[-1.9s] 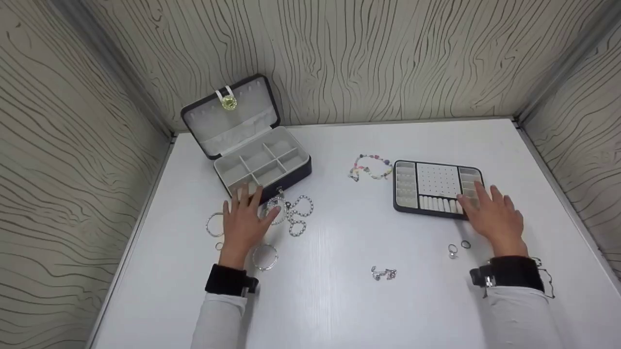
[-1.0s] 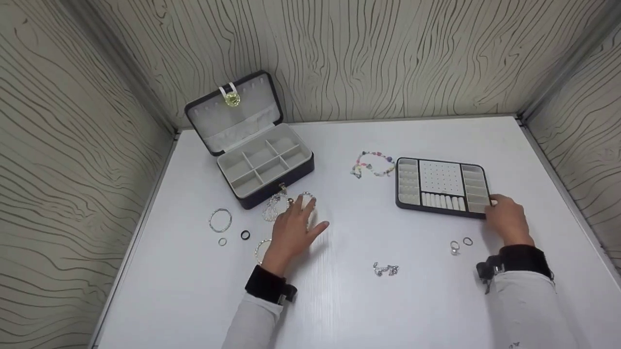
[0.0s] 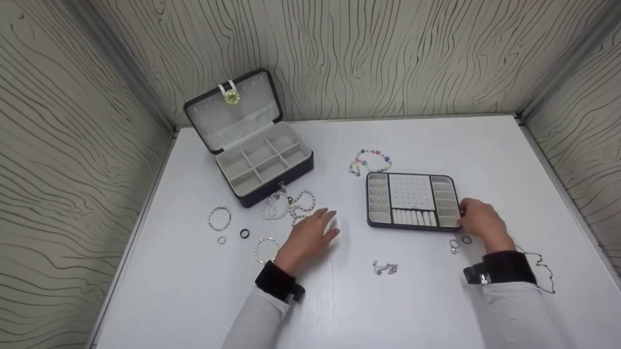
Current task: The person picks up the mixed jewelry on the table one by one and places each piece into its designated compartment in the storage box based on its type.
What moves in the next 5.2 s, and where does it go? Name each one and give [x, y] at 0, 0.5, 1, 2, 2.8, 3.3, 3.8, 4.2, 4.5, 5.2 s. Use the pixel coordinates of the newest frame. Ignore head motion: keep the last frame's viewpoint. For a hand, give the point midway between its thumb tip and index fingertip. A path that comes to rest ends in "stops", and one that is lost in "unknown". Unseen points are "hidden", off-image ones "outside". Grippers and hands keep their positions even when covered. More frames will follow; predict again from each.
jewelry organizer tray: [412, 201] [382, 209] [373, 211] stops
thin dark metal ring: [467, 239] [467, 239] [467, 239] [467, 239] [467, 239] [467, 239] [467, 239] [467, 240] [460, 234] [410, 231]
right hand: [466, 225] [436, 230] [425, 232] [428, 237] [477, 239] [474, 245] [473, 249] [473, 250] [466, 245] [417, 238]

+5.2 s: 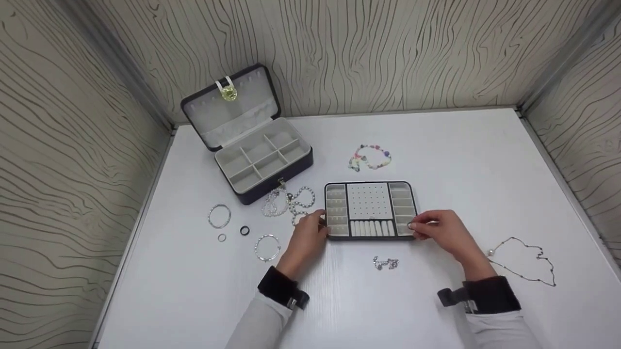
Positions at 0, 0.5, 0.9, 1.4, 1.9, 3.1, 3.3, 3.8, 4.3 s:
thin dark metal ring: [410, 226] [369, 224] [356, 226] stops
right hand: [417, 233] [379, 232] [366, 232] stops

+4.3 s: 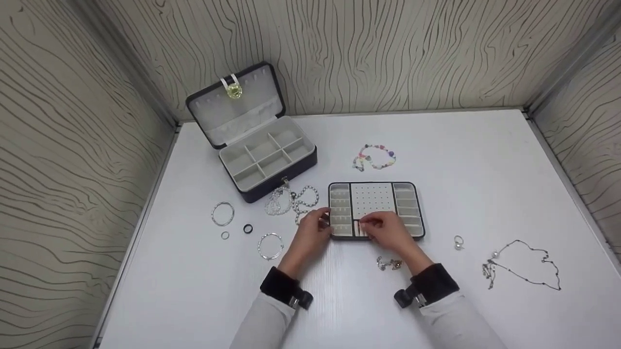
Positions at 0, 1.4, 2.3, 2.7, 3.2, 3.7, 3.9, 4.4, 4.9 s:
thin gold ring: [458, 239] [458, 239] [453, 235] [452, 230] [430, 217] [393, 226] [378, 227] [368, 228] [366, 229]
right hand: [368, 233] [472, 245] [461, 243] [461, 238] [440, 226] [401, 231] [387, 233] [376, 234] [375, 234]

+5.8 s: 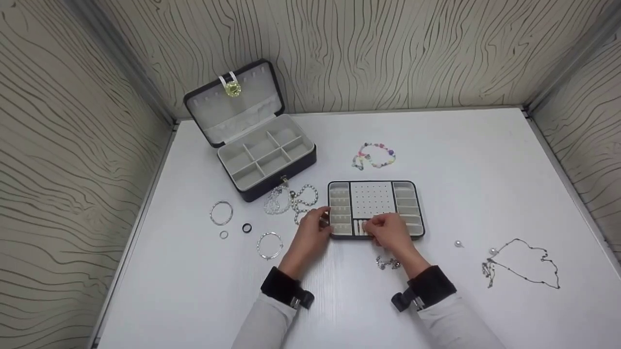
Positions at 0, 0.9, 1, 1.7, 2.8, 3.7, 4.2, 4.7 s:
left hand: [338, 225] [338, 226] [338, 225] [338, 226] [338, 226] [338, 225] [269, 216] [255, 230]
right hand: [373, 234] [372, 236] [372, 236] [377, 231] [429, 215] stops

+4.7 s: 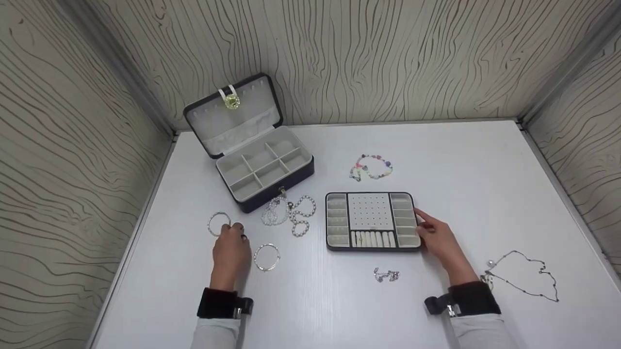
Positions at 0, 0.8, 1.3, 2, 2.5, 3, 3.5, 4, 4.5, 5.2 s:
thick black ring: [244, 238] [243, 236] [249, 230] [323, 231] [363, 234] [381, 236] stops
left hand: [252, 241] [252, 245] [264, 236] [332, 241] [371, 244] [388, 246] stops

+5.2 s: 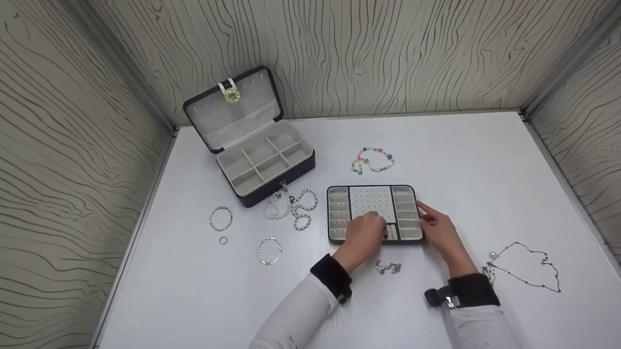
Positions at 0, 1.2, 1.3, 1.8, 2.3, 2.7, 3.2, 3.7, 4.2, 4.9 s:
small silver ring: [223, 240] [223, 240] [223, 240] [223, 240] [223, 240] [223, 240] [222, 240] [220, 239] [231, 234] [272, 213]
left hand: [393, 240] [359, 229] [342, 227] [261, 228] [231, 242] [231, 248] [231, 249] [231, 250] [241, 242] [279, 225]

